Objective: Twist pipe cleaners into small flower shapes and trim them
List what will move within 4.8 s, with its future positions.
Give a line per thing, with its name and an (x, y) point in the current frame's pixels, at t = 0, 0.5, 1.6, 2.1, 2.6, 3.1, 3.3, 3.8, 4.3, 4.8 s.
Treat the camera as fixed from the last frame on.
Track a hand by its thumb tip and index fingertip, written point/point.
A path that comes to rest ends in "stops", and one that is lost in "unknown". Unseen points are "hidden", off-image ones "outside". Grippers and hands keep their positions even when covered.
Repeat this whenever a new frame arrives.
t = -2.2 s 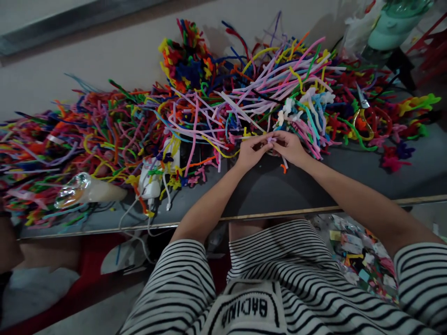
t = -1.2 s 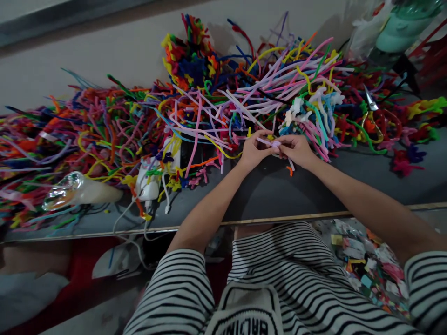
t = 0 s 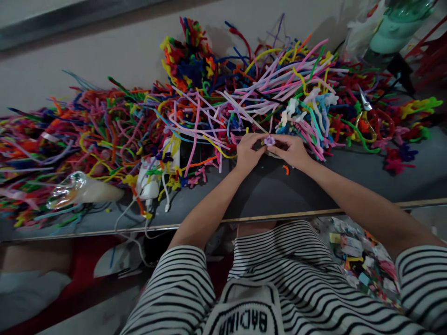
left hand: (266, 144)/(268, 136) (270, 144)/(276, 136) (271, 144)/(271, 136) (274, 145)/(271, 144) (274, 145)/(273, 143) (274, 147)/(271, 149) (277, 149)/(271, 150) (277, 146)/(272, 144) (276, 146)/(273, 145) (268, 139)/(266, 147)
right hand: (266, 148)/(264, 138) (269, 145)/(270, 142) (270, 145)/(267, 137) (272, 142)/(270, 141) (272, 142)/(270, 138) (271, 148)/(271, 146) (271, 149)/(272, 148) (271, 143)/(270, 139) (273, 142)/(272, 141) (271, 146)/(267, 144)

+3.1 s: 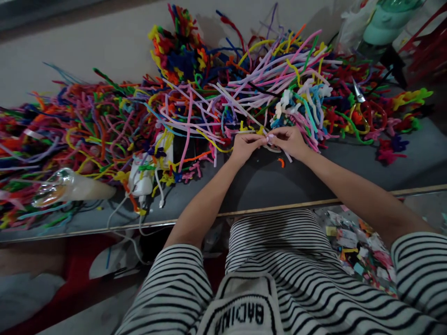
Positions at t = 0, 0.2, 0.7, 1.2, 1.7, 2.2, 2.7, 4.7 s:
left hand: (269, 140)/(266, 142) (272, 141)/(266, 143) (271, 138)/(267, 137) (271, 138)/(267, 138) (262, 131)/(261, 140) (262, 131)/(261, 140) (267, 136)/(265, 137) (240, 234)/(239, 229)

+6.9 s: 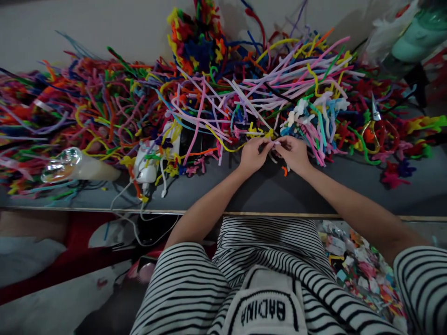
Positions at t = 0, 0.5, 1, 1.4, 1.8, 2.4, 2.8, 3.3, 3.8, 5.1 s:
left hand: (271, 142)/(271, 146) (270, 143)/(271, 147) (272, 143)/(271, 146) (272, 142)/(270, 149) (271, 142)/(272, 145) (271, 140)/(269, 137) (275, 144)/(271, 145) (271, 143)/(269, 147) (271, 140)/(268, 142) (271, 146)/(268, 148)

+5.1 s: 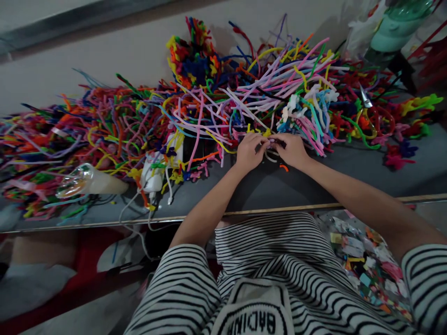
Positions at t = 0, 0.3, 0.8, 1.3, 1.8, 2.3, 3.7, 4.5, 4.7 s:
left hand: (270, 142)/(267, 145) (268, 139)/(266, 144) (269, 139)/(268, 139) (268, 139)/(268, 140) (268, 140)/(268, 143) (271, 139)/(269, 138) (268, 138)/(268, 139) (264, 133)/(268, 135) (266, 137)/(269, 133)
right hand: (271, 143)/(266, 140) (268, 142)/(267, 137) (269, 137)/(267, 137) (270, 136)/(268, 139) (267, 139)/(267, 140) (269, 136)/(271, 136) (272, 137)/(270, 136) (272, 133)/(267, 134) (273, 133)/(268, 133)

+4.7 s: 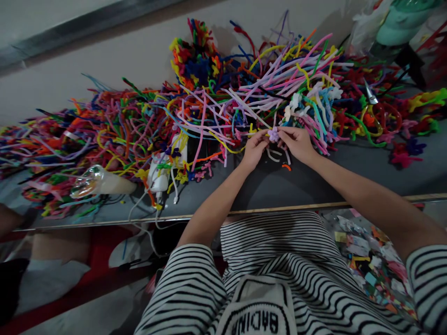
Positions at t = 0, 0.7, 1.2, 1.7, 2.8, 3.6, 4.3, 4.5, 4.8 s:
lavender pipe cleaner flower: (273, 135) (272, 136) (273, 138) (274, 143) (272, 145) (272, 139) (274, 142) stops
left hand: (269, 136)/(272, 132) (273, 136)/(270, 136) (272, 137)/(273, 140) (274, 143)/(276, 143) (270, 140)/(273, 145) (271, 142)/(274, 133) (269, 143)/(273, 141) (270, 146)/(275, 144) (275, 144)/(275, 138)
right hand: (275, 132)/(271, 132) (275, 136)/(272, 134) (275, 138)/(271, 137) (276, 141)/(273, 142) (277, 141)/(276, 143) (276, 144)/(278, 143) (277, 137)/(277, 139) (276, 138)/(278, 141) (274, 142)/(275, 145)

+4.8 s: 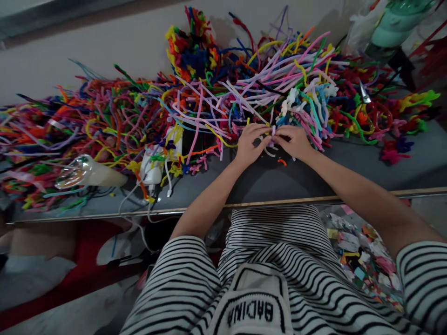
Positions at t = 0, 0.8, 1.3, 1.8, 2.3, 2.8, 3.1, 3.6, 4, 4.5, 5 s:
lavender pipe cleaner flower: (273, 134) (249, 124) (254, 125) (262, 132) (266, 135) (268, 134) (271, 136) (273, 138) (273, 136) (274, 137) (277, 139)
short white pipe cleaner piece: (274, 148) (273, 139) (273, 133) (269, 131) (268, 131) (270, 131) (272, 133) (272, 136) (272, 135) (273, 135) (277, 136)
left hand: (271, 137)/(271, 132) (249, 123)/(251, 119) (256, 124)/(254, 118) (265, 132)/(264, 127) (265, 134)/(268, 129) (266, 135)/(267, 130) (268, 138)/(271, 133) (266, 136)/(270, 137) (269, 139)/(274, 138) (269, 139)/(273, 132) (270, 142)/(277, 139)
right hand: (270, 136)/(271, 140) (269, 145)/(267, 146) (278, 130)/(273, 129) (274, 130)/(273, 133) (270, 135)/(268, 136) (270, 133)/(268, 137) (270, 133)/(271, 139) (274, 137)/(276, 145) (278, 134)/(276, 137) (275, 138)/(277, 144) (271, 140)/(277, 148)

